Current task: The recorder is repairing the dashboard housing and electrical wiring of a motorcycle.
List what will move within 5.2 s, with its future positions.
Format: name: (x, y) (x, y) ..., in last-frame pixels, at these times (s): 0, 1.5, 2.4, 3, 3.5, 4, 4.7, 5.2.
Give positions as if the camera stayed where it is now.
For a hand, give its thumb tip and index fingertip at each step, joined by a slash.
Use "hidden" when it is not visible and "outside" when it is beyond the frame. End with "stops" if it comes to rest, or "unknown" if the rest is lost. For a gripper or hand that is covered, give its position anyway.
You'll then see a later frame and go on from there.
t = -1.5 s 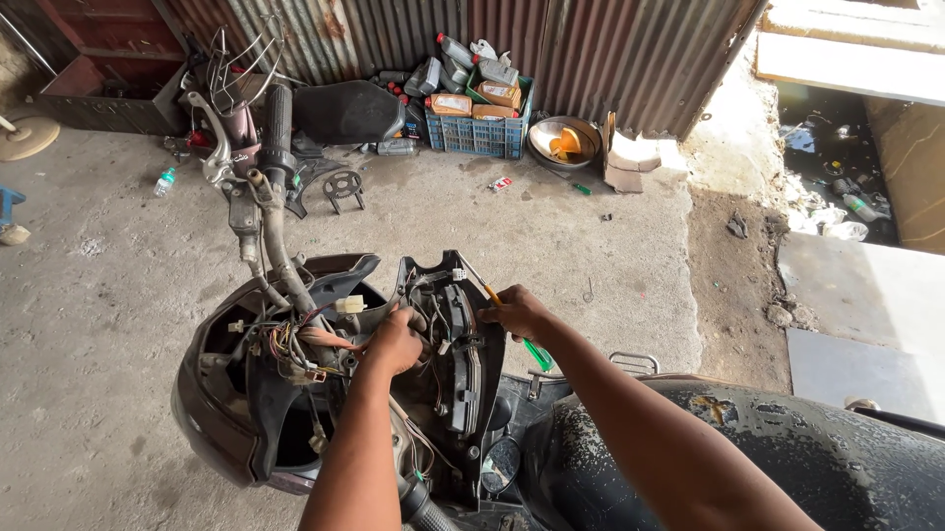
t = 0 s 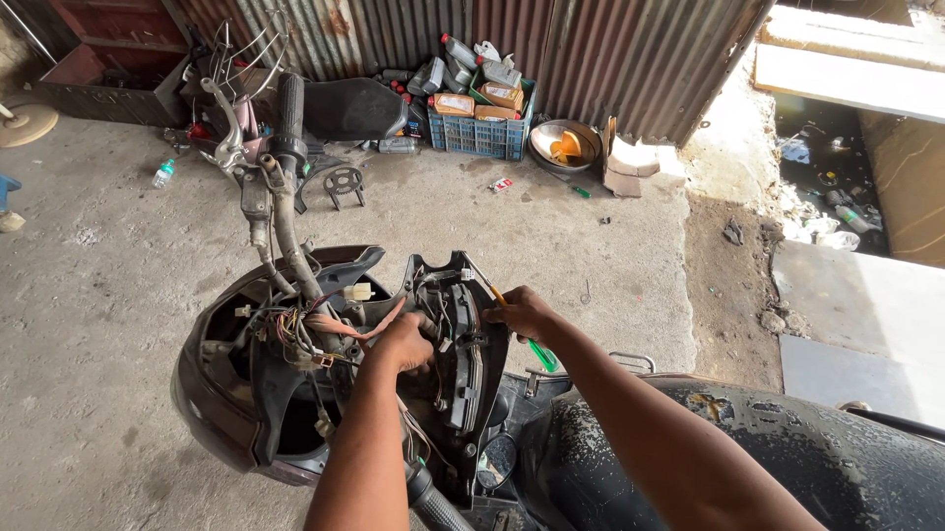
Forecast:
green and yellow screwdriver: (512, 316) (514, 314) (506, 280) (516, 281) (531, 266) (492, 271) (437, 300) (451, 292)
orange-sleeved wiring harness: (347, 329) (338, 325) (333, 320) (332, 318) (327, 319) (326, 317) (326, 319) (333, 321)
left hand: (428, 357)/(434, 334) (437, 322)/(438, 328) (435, 328)/(424, 333) (415, 317)/(416, 317) (405, 314)/(406, 310) (400, 313)/(401, 316) (387, 277)/(394, 293) (418, 316)/(417, 317)
right hand: (483, 314)/(496, 311) (483, 314)/(494, 320) (475, 287)/(482, 289) (489, 283)/(493, 286) (502, 262)/(503, 271) (467, 283)/(475, 275) (415, 322)/(422, 314) (439, 301)/(443, 302)

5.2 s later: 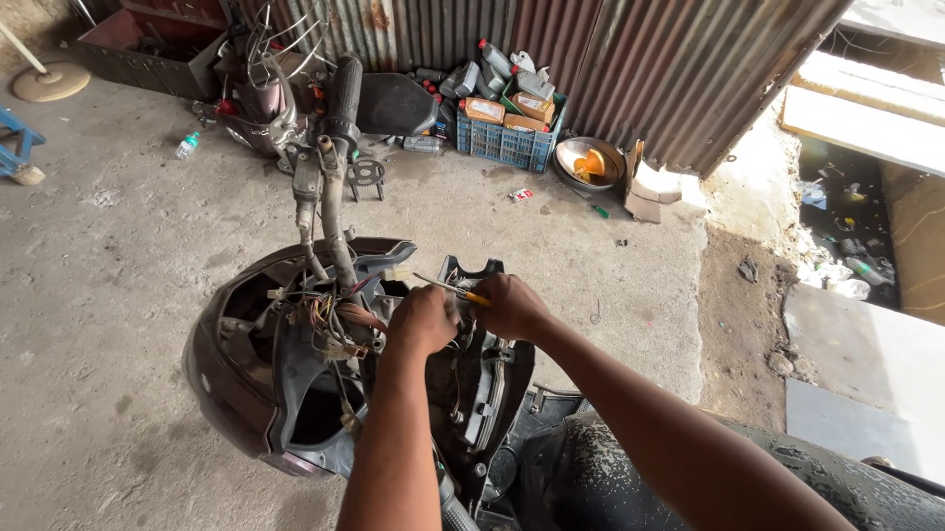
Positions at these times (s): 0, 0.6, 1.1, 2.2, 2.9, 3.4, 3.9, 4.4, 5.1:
green and yellow screwdriver: (484, 301) (479, 323) (476, 318) (494, 317) (498, 319) (506, 311) (504, 310) (477, 302) (352, 287)
black dashboard housing: (475, 375) (476, 375) (474, 377) (473, 374) (473, 377) (474, 372) (472, 371) (479, 397) (423, 393)
orange-sleeved wiring harness: (362, 317) (362, 315) (363, 314) (357, 315) (357, 316) (358, 312) (359, 305) (355, 324) (341, 329)
left hand: (448, 322)/(447, 323) (444, 349)/(437, 333) (442, 339)/(444, 327) (453, 320)/(436, 316) (453, 321)/(438, 319) (460, 328)/(453, 327) (463, 331)/(460, 332) (424, 336)/(430, 337) (336, 323)/(309, 298)
right hand: (472, 309)/(476, 310) (460, 359)/(461, 345) (457, 350)/(464, 334) (470, 327)/(476, 326) (473, 315)/(477, 321) (481, 302)/(482, 308) (481, 307)/(478, 304) (456, 294)/(448, 286) (300, 270)/(319, 288)

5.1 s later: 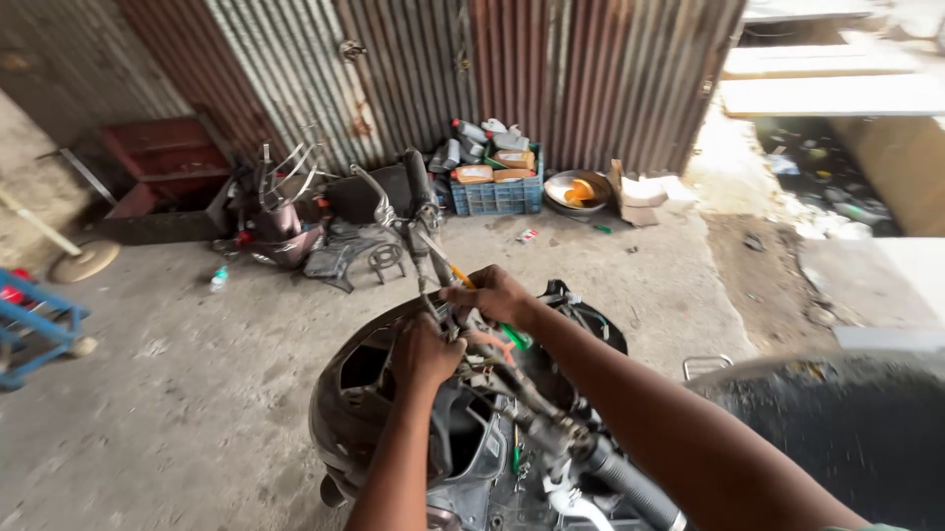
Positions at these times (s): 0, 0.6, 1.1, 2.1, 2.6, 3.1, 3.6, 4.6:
green and yellow screwdriver: (481, 296) (513, 320) (489, 344) (513, 317) (519, 323) (522, 320) (525, 303) (504, 285)
orange-sleeved wiring harness: (475, 339) (482, 349) (475, 358) (489, 349) (492, 351) (500, 348) (492, 341) (485, 340)
left hand: (466, 339)/(435, 328) (439, 342)/(438, 340) (454, 340)/(460, 337) (432, 336)/(442, 334) (446, 333)/(448, 336) (469, 355)/(456, 315) (466, 341)/(462, 333) (469, 352)/(454, 350)
right hand: (442, 292)/(452, 308) (469, 332)/(493, 340) (462, 382)/(477, 364) (505, 353)/(508, 344) (507, 356)/(512, 346) (503, 354)/(513, 344) (506, 330)/(511, 326) (472, 284)/(484, 299)

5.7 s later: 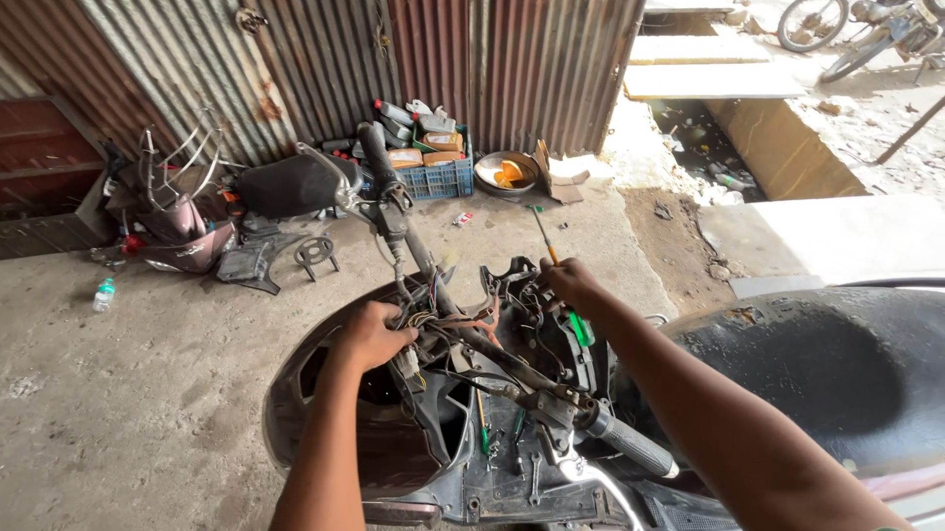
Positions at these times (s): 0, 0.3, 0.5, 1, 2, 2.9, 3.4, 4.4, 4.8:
green and yellow screwdriver: (560, 273) (562, 259) (558, 260) (568, 263) (539, 242) (537, 237) (538, 238) (544, 245) (556, 254)
black dashboard housing: (545, 338) (540, 336) (543, 336) (544, 338) (541, 318) (539, 314) (540, 315) (544, 322) (548, 333)
orange-sleeved wiring harness: (458, 322) (495, 334) (495, 334) (453, 335) (466, 344) (462, 343) (462, 341) (462, 347) (454, 355)
left hand: (414, 333)/(396, 311) (485, 290)/(463, 308) (503, 285)/(510, 290) (508, 286)/(505, 272) (489, 261)/(478, 272) (481, 260)/(477, 270) (484, 258)/(480, 268) (489, 262)/(485, 275) (490, 266)/(480, 273)
right hand: (541, 262)/(535, 286) (543, 244)/(538, 270) (540, 249)/(542, 273) (552, 254)/(549, 277) (522, 253)/(545, 262) (515, 239)/(539, 255) (518, 242)/(540, 256) (524, 247)/(544, 261) (535, 248)/(553, 268)

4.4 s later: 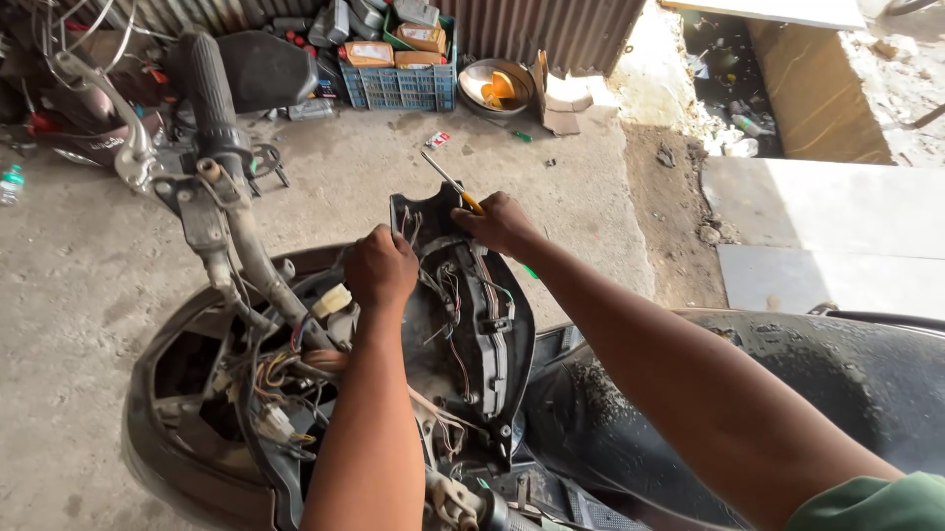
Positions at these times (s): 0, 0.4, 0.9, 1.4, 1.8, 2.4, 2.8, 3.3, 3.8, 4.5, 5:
green and yellow screwdriver: (481, 214) (494, 229) (496, 236) (502, 259) (509, 267) (507, 265) (506, 254) (460, 251) (475, 174) (432, 209) (429, 213)
right hand: (452, 214)/(480, 233) (466, 218)/(489, 245) (462, 231)/(485, 252) (469, 240)/(488, 278) (471, 276)/(493, 290) (470, 275)/(495, 287) (478, 255)/(489, 266) (441, 261)/(433, 250) (439, 178)/(457, 206) (410, 222)/(401, 207) (421, 225)/(409, 212)

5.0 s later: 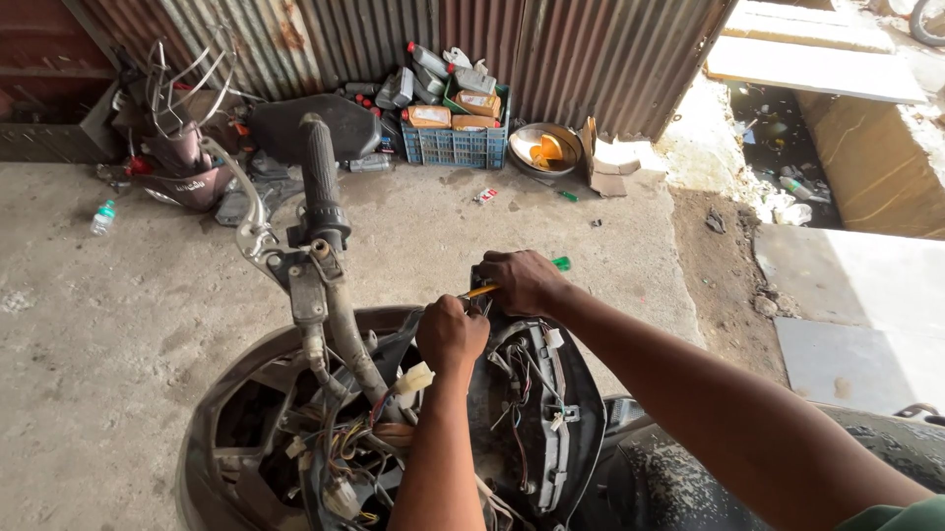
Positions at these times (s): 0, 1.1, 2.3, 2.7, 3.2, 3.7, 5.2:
right hand: (492, 296)/(481, 283) (502, 281)/(494, 270) (491, 280)/(484, 271) (484, 278)/(482, 273) (491, 282)/(493, 281) (491, 283)/(491, 283) (494, 293)/(493, 292)

